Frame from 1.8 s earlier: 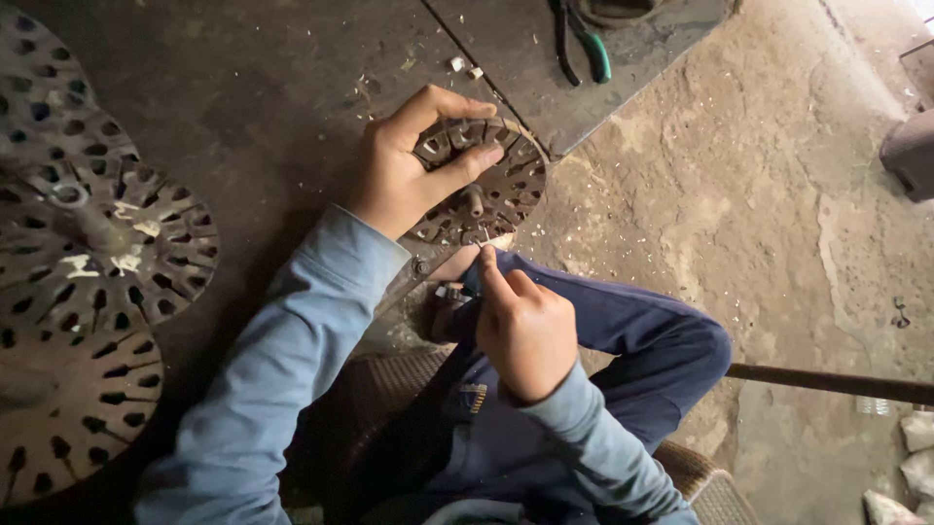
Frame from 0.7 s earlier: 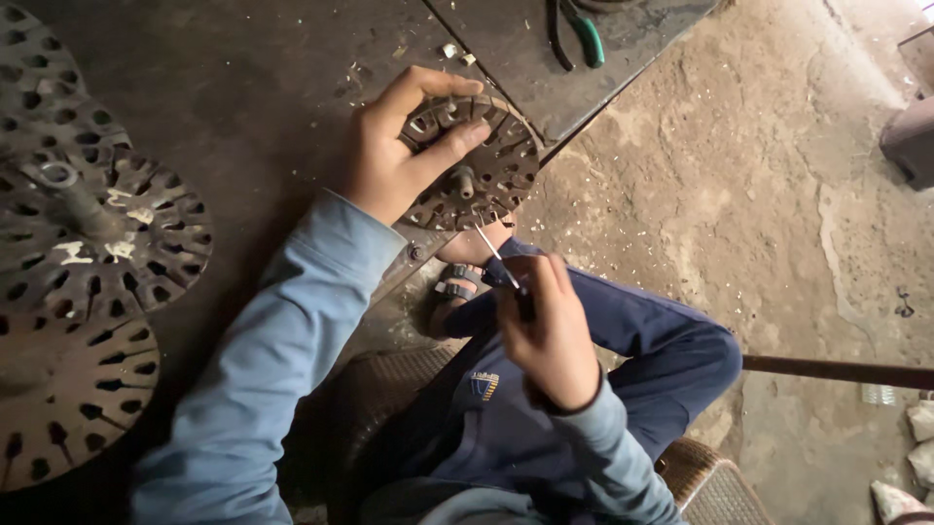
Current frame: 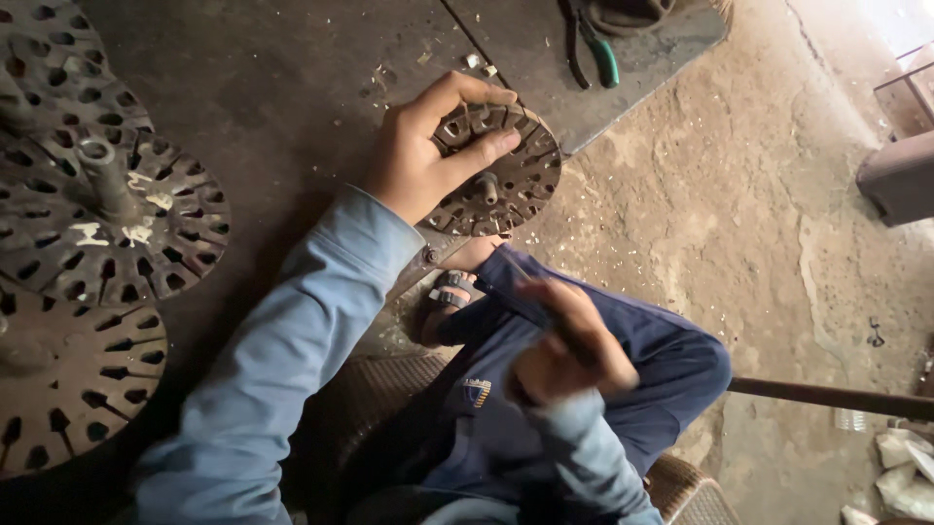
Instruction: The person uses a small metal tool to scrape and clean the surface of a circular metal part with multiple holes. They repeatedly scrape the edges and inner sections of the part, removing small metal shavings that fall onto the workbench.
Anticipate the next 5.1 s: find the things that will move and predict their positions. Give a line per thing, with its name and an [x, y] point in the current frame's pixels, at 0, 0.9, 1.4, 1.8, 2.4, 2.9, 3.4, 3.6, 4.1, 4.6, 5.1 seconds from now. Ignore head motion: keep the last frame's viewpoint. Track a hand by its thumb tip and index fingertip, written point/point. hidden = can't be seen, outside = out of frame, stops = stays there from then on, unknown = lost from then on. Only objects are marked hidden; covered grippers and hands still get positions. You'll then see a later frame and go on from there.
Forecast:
small slotted metal stator disc: [489, 169] [487, 152] [490, 150] [493, 138] [498, 140] [497, 147] [476, 147] [476, 147] [479, 143] [483, 133] [487, 135]
thin black-handled screwdriver: [562, 324] [586, 236] [569, 221] [561, 227] [563, 246] hidden hidden hidden hidden [587, 251] [566, 254]
left hand: [511, 140]/[502, 100] [491, 116]/[478, 84] [490, 122]/[493, 84] [490, 115]/[491, 75] [493, 113]/[494, 77] [498, 120]/[499, 85] [478, 113]/[482, 77] [480, 110]/[484, 73] [485, 110]/[489, 71] [494, 108]/[497, 66] [492, 111]/[495, 69]
right hand: [559, 307]/[576, 300] [582, 246]/[604, 233] [584, 239]/[616, 223] [563, 244]/[598, 218] [561, 253]/[553, 220] [567, 241]/[575, 215] [583, 232]/[576, 214] [577, 236]/[564, 223] [556, 242]/[535, 240] [585, 215]/[557, 237] [584, 226]/[557, 255]

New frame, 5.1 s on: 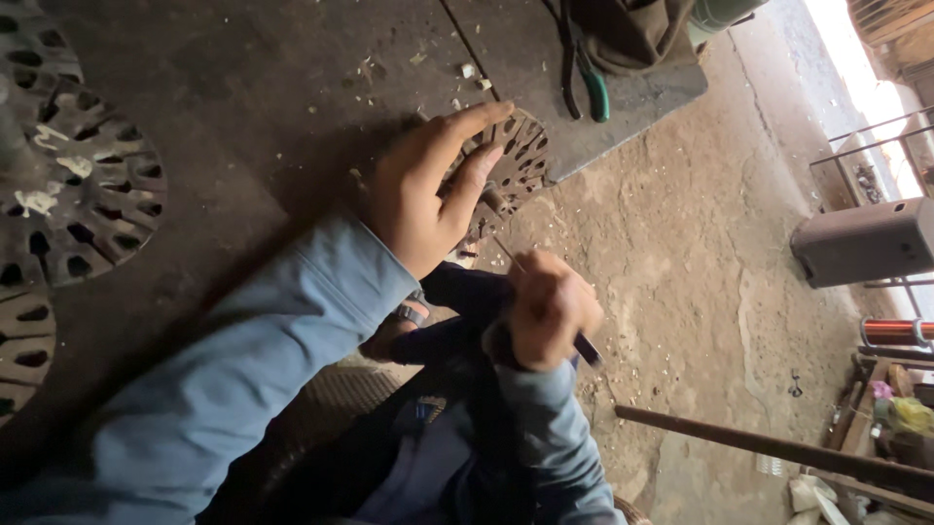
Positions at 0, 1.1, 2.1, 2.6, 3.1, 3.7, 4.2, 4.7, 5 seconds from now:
small slotted metal stator disc: [483, 172] [480, 176] [458, 166] [462, 162] [466, 158] [462, 159] [460, 149] [465, 152] [472, 157]
thin black-handled screwdriver: [547, 303] [550, 264] [599, 308] [523, 254] [542, 258] [525, 243] [527, 229] [535, 205] [517, 249]
left hand: [491, 148]/[500, 106] [491, 151]/[500, 111] [478, 122]/[484, 86] [482, 119]/[485, 84] [483, 117]/[486, 81] [479, 115]/[476, 85] [475, 113]/[471, 87] [478, 117]/[476, 88] [483, 122]/[476, 99]
right hand: [570, 277]/[536, 302] [576, 219]/[550, 264] [620, 312]/[669, 296] [508, 320]/[559, 257] [539, 286]/[576, 264] [538, 232]/[562, 232] [539, 222]/[561, 218] [552, 194]/[573, 164] [529, 239]/[514, 239]

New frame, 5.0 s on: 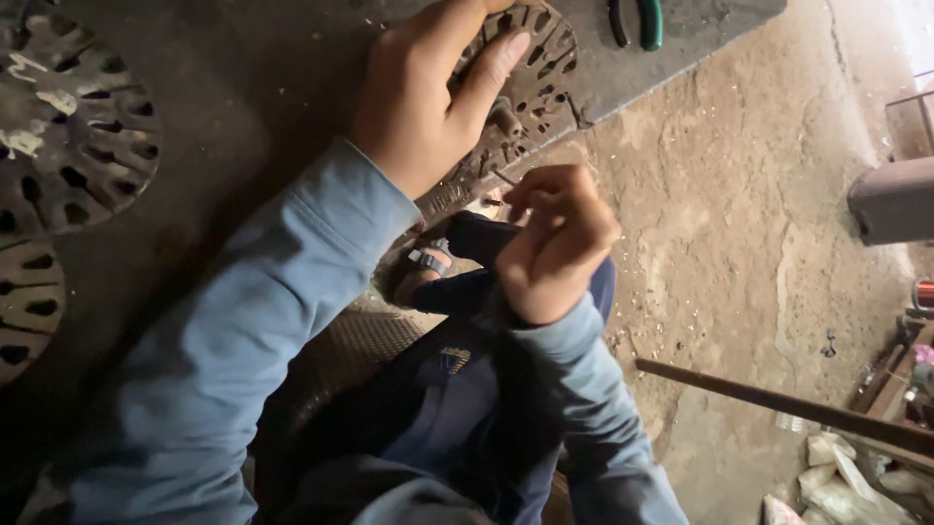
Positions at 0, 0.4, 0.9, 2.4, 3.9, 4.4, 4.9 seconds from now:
thin black-handled screwdriver: [543, 204] [552, 192] [537, 223] [554, 225] [569, 226] [535, 223] [526, 236]
left hand: [514, 42]/[508, 10] [519, 45]/[507, 11] [527, 40]/[515, 8] [523, 40]/[520, 10] [521, 44]/[519, 10] [520, 44]/[520, 2] [525, 33]/outside
right hand: [557, 193]/[541, 192] [550, 183]/[569, 157] [548, 218]/[559, 212] [555, 230]/[571, 223] [578, 225]/[607, 226] [547, 226]/[539, 225] [526, 232]/[525, 253]

